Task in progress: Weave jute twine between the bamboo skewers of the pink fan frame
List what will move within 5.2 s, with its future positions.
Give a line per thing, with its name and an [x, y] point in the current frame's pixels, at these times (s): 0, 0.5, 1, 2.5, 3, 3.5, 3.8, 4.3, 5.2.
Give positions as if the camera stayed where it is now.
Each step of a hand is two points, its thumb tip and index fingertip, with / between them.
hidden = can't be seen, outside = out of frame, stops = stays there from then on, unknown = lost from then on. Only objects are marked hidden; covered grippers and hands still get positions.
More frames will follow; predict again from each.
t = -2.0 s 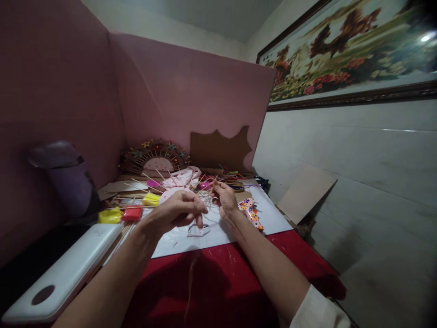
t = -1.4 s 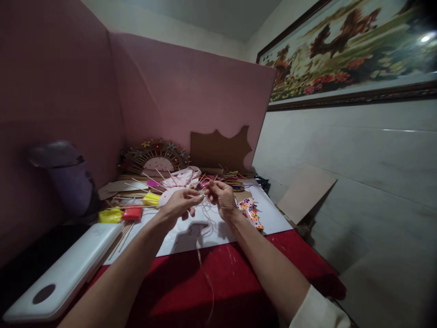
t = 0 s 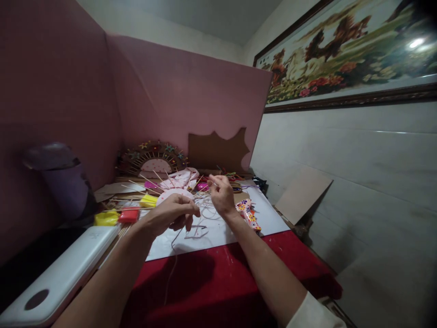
jute twine: [206, 210] [208, 208] [215, 193] [216, 198] [216, 192] [196, 203] [195, 205] [196, 207] [196, 203]
left hand: [199, 210]/[198, 218] [187, 194]/[187, 199] [193, 197]/[186, 206] [185, 191]/[180, 179] [187, 190]/[185, 181] [188, 198]/[181, 190] [190, 199]/[182, 191] [190, 203]/[185, 194] [190, 192]/[189, 183]
right hand: [208, 183]/[207, 183] [216, 184]/[216, 190] [192, 199]/[189, 204] [190, 197]/[189, 200] [193, 199]/[189, 197] [196, 195]/[192, 196] [192, 196]/[189, 200] [194, 193]/[195, 200] [195, 193]/[193, 197]

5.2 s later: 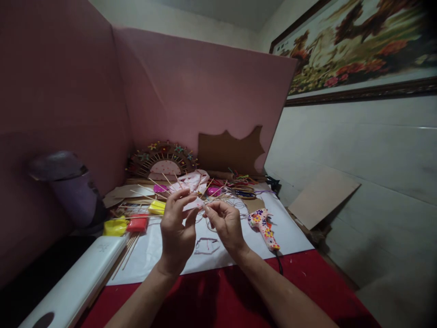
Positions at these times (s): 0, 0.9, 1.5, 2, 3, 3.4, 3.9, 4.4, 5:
left hand: [201, 208]/[200, 197] [203, 208]/[196, 194] [200, 206]/[200, 207] [198, 210]/[198, 218] [201, 213]/[205, 212] [199, 215]/[202, 217] [198, 217]/[200, 220] [201, 216]/[202, 223] [199, 214]/[199, 222]
right hand: [206, 207]/[204, 211] [208, 207]/[209, 212] [210, 204]/[206, 211] [206, 206]/[202, 213] [208, 205]/[206, 211] [206, 206]/[205, 215] [205, 209]/[206, 219] [215, 201]/[214, 204] [214, 202]/[213, 204]

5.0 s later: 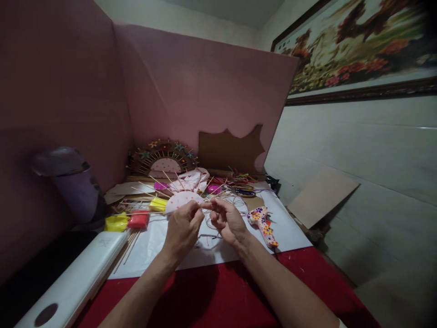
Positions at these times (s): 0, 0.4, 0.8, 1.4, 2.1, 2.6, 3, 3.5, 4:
jute twine: [209, 224] [210, 222] [209, 219] [210, 216] [213, 213] [213, 214] [213, 215] [217, 212] [220, 211]
pink fan frame with bamboo skewers: [184, 200] [184, 200] [184, 200] [188, 188] [197, 169] [170, 173] [189, 178] [188, 186] [188, 186]
left hand: [199, 210]/[199, 219] [203, 211]/[200, 223] [176, 210]/[173, 209] [180, 191]/[179, 193] [189, 174]/[188, 172] [166, 175]/[164, 174] [186, 178]/[185, 178] [216, 187]/[215, 195] [203, 175]/[203, 179]

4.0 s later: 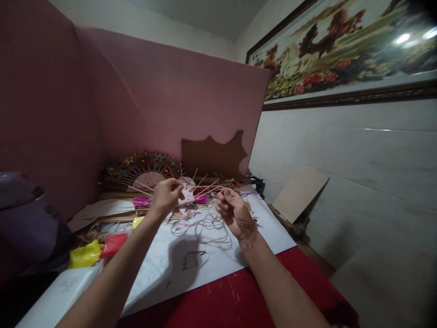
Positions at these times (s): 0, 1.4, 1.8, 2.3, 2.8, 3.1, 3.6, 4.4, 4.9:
jute twine: [207, 226] [193, 222] [187, 224] [184, 222] stops
left hand: [188, 189]/[187, 192] [167, 214]/[169, 216] [158, 212]/[163, 209] [154, 211]/[156, 212] stops
right hand: [223, 192]/[224, 194] [203, 196]/[207, 197] [197, 200]/[198, 200] [198, 203]/[198, 205] [201, 202]/[198, 202] [201, 201]/[198, 202] [201, 201]/[198, 202] [201, 201]/[198, 202] [202, 197]/[200, 198]

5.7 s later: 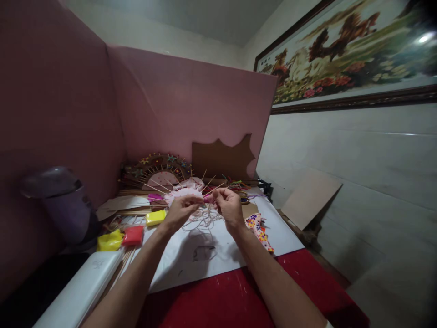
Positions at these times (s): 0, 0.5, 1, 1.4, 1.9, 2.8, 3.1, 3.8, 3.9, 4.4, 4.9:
jute twine: [206, 217] [205, 220] [194, 220] [193, 221] [202, 219] [203, 223] [206, 222] stops
left hand: [201, 206]/[205, 203] [205, 200]/[204, 200] [184, 186]/[181, 185] [169, 185]/[167, 184] [204, 201]/[204, 200] [211, 209]/[206, 210] [210, 214]/[204, 213] [212, 208]/[210, 212] stops
right hand: [213, 189]/[213, 195] [212, 194]/[207, 201] [196, 209]/[195, 215] [201, 211]/[198, 215] [208, 199]/[204, 199] [209, 203]/[208, 206] [208, 199]/[206, 203] [208, 200]/[209, 206] stops

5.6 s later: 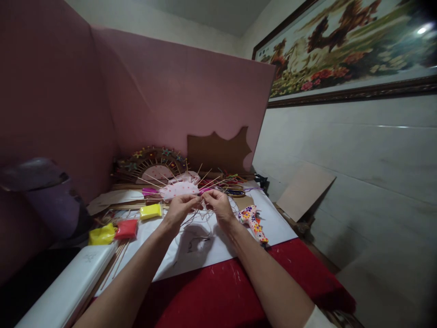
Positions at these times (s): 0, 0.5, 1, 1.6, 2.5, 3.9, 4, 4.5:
left hand: [203, 197]/[202, 202] [204, 199]/[203, 203] [189, 207]/[193, 206] [204, 201]/[201, 202] [205, 199]/[204, 196] [205, 199]/[201, 200] [206, 199]/[201, 201] [205, 196]/[197, 207]
right hand: [203, 193]/[203, 198] [206, 189]/[206, 194] [214, 186]/[216, 189] [222, 182]/[224, 184] [199, 195]/[202, 197] stops

